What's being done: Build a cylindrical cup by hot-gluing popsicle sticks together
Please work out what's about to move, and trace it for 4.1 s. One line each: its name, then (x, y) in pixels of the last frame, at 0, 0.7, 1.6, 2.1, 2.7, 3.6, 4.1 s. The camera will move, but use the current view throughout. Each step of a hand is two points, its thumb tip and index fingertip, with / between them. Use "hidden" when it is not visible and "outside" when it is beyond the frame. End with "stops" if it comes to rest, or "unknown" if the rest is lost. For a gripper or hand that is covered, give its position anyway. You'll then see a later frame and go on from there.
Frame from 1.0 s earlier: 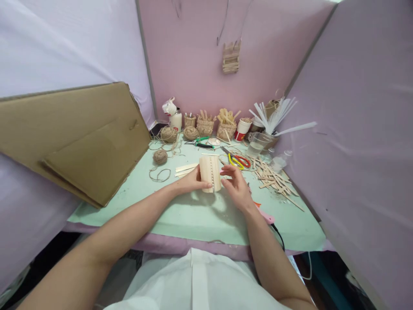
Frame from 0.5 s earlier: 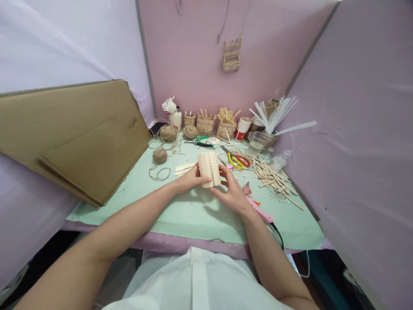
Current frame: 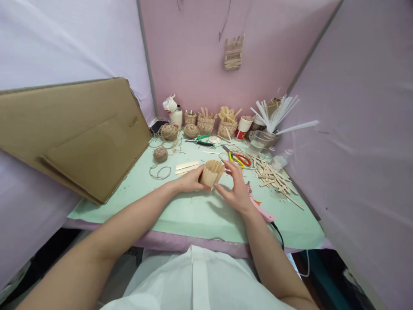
left hand: (211, 190)/(213, 168) (211, 190)/(213, 168) (210, 193)/(216, 170) (211, 192)/(216, 173) (211, 192)/(216, 170) (185, 170)/(185, 170) (184, 162)/(186, 164)
right hand: (216, 184)/(223, 162) (220, 174)/(214, 174) (212, 185)/(226, 159) (211, 186)/(228, 158) (210, 187)/(229, 159) (216, 181)/(235, 160) (218, 180)/(232, 161)

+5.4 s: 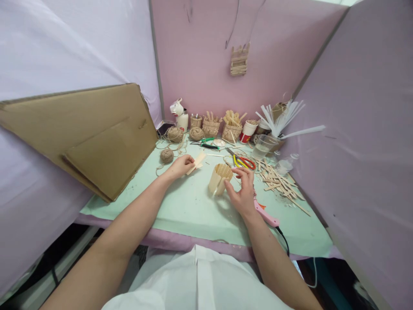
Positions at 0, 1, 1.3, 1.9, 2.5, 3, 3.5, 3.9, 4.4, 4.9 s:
narrow popsicle stick: (215, 156) (215, 156) (215, 156) (215, 149) (203, 159) (208, 188) (219, 190) (217, 188) (219, 186) (220, 184)
left hand: (193, 165)/(194, 164) (202, 158)/(203, 156) unknown
right hand: (226, 181)/(232, 170) (234, 179)/(237, 172) (234, 179)/(237, 173) (235, 178)/(236, 174) (236, 179)/(235, 177) (213, 199)/(212, 199) (226, 188)/(224, 191) (223, 187)/(221, 188) (223, 187)/(220, 185) (225, 187)/(221, 180)

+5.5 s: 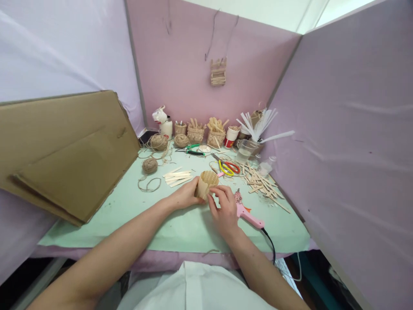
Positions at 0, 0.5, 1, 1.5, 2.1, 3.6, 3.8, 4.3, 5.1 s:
narrow popsicle stick: (208, 192) (210, 199) (201, 193) (178, 147) (185, 162) stops
left hand: (206, 202)/(205, 184) (201, 204)/(205, 178) (198, 195)/(198, 196) (177, 149)/(177, 150) (178, 179)/(178, 177) (181, 169)/(175, 168) unknown
right hand: (211, 195)/(208, 190) (218, 196)/(216, 197) (209, 191)/(207, 192) (214, 195)/(211, 193) (212, 197)/(208, 197) (210, 198)/(205, 198) (210, 198)/(205, 199) (210, 198)/(205, 198) (255, 143)/(253, 146)

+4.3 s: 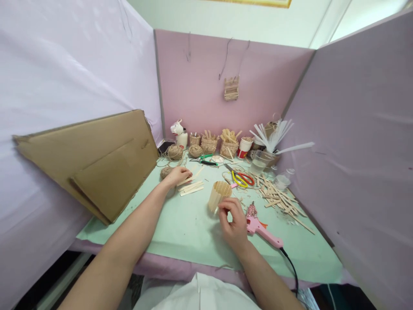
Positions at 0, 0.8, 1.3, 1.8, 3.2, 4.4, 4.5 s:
wide popsicle stick: hidden hidden hidden hidden (232, 133) (221, 201) (219, 201)
left hand: (195, 174)/(192, 177) (193, 167)/(190, 174) (194, 172)/(195, 172) (192, 171)/(195, 171) (191, 162)/(190, 169) (215, 210)/(221, 173) (212, 211)/(221, 177)
right hand: (224, 208)/(219, 208) (270, 155)/(268, 158) (240, 137)/(238, 138) (235, 131)/(234, 132) (243, 120)/(243, 123) (228, 198)/(226, 199) (226, 198)/(225, 200)

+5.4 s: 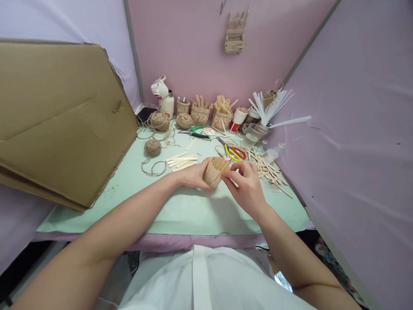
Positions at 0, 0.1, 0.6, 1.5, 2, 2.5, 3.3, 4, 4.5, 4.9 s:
yellow and red scissors: (231, 150) (231, 150) (231, 150) (231, 150) (231, 150) (231, 150) (245, 156) (270, 168) (240, 225) (240, 221)
wide popsicle stick: (217, 179) (217, 179) (218, 178) (216, 184) (218, 202) (210, 194) (195, 188) (193, 184) (190, 184) (184, 195)
left hand: (211, 190)/(217, 162) (212, 190)/(217, 164) (213, 188)/(218, 166) (210, 180)/(213, 151) (218, 206)/(216, 211) (214, 199)/(211, 204) (199, 189)/(198, 193) (198, 187)/(193, 188) (190, 182)/(185, 182) (190, 193)/(184, 196)
right hand: (225, 175)/(222, 178) (226, 175)/(221, 178) (226, 177)/(219, 175) (226, 178)/(225, 181) (225, 183)/(227, 185) (265, 175)/(263, 177) unknown

